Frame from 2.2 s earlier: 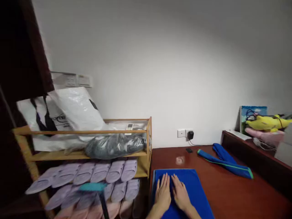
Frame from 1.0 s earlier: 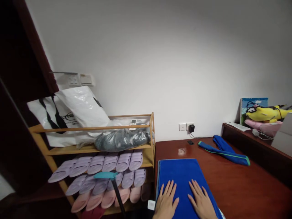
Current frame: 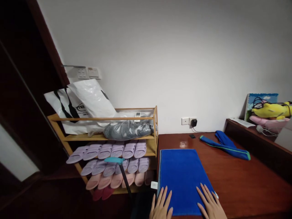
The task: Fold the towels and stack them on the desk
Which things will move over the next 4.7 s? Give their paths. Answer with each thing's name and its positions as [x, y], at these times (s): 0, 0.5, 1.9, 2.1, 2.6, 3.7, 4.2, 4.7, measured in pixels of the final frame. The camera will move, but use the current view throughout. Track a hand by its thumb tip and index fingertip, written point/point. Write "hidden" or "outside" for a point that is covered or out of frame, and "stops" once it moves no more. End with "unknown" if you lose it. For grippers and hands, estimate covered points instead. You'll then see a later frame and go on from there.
folded blue towel with gray edging: [183, 176] [181, 162] [177, 147] stops
blue towel with green edging: [225, 148] [225, 148] [225, 148] [225, 148] [223, 149] [229, 183] [191, 191] [192, 187]
left hand: [168, 209]/[172, 192] [170, 187]/[172, 175] [168, 166]/[167, 158] [167, 166]/[167, 158] [166, 168]/[167, 159] [170, 190]/[172, 178] [192, 185]/[192, 188] [190, 184]/[189, 192]
right hand: [199, 206]/[197, 189] [193, 182]/[194, 171] [210, 154]/[210, 154] [211, 151]/[212, 150] [216, 152]/[217, 151] [227, 176]/[226, 176] [192, 185]/[192, 183] [192, 186]/[191, 179]

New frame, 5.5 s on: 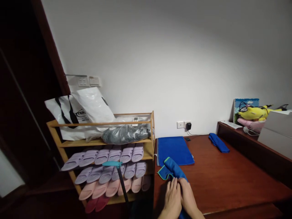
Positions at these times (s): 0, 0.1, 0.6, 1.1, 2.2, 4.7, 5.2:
blue towel with green edging: [177, 179] [177, 179] [187, 194] [183, 189] [190, 186] [194, 180] [195, 183]
left hand: [176, 191]/[178, 181] [179, 199]/[179, 185] [176, 206]/[176, 192] [166, 200]/[171, 192] [181, 196]/[180, 181] [166, 192]/[169, 185] [167, 200]/[169, 186]
right hand: [180, 187]/[177, 180] [178, 191]/[174, 184] [200, 190]/[197, 181] [190, 195]/[191, 183] [212, 190]/[209, 180] unknown

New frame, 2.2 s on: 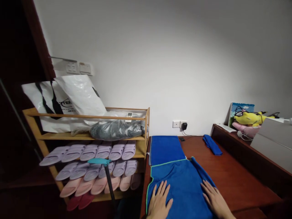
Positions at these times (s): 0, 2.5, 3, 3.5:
blue towel with green edging: [182, 190] [187, 185] stops
left hand: [172, 200]/[171, 185] [156, 195]/[160, 188] [156, 203]/[159, 188] [158, 187]/[156, 178]

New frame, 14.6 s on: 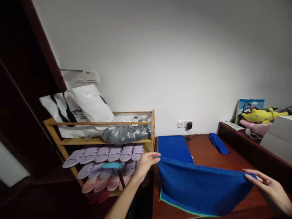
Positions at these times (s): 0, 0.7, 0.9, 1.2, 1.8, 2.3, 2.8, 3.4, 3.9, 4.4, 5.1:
blue towel with green edging: [202, 188] [198, 193] [198, 199] [196, 199] [184, 188] [182, 183] [182, 183] [182, 181] [182, 180] [181, 183] [181, 183]
left hand: [160, 160]/[161, 156] [144, 169]/[143, 173] [143, 178]/[141, 183] [143, 187]/[140, 189] [154, 160]/[152, 162] [157, 156]/[155, 158] [160, 161]/[163, 155] [166, 168]/[167, 159] [166, 168]/[166, 159] [163, 165]/[163, 157] [169, 191]/[170, 178]

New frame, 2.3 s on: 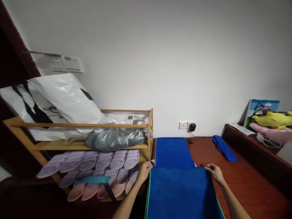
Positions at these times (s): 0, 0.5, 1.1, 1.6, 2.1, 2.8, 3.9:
left hand: [154, 164]/[153, 166] [159, 171]/[162, 164] [165, 179]/[166, 168] [165, 179]/[166, 168] [162, 175]/[162, 165] [169, 213]/[170, 196] outside/[159, 205]
right hand: [206, 167]/[208, 169] [203, 168]/[204, 168] [202, 166]/[204, 168] [202, 167]/[203, 165] [191, 176]/[193, 167] [191, 210]/[191, 194] [208, 218]/[207, 200]

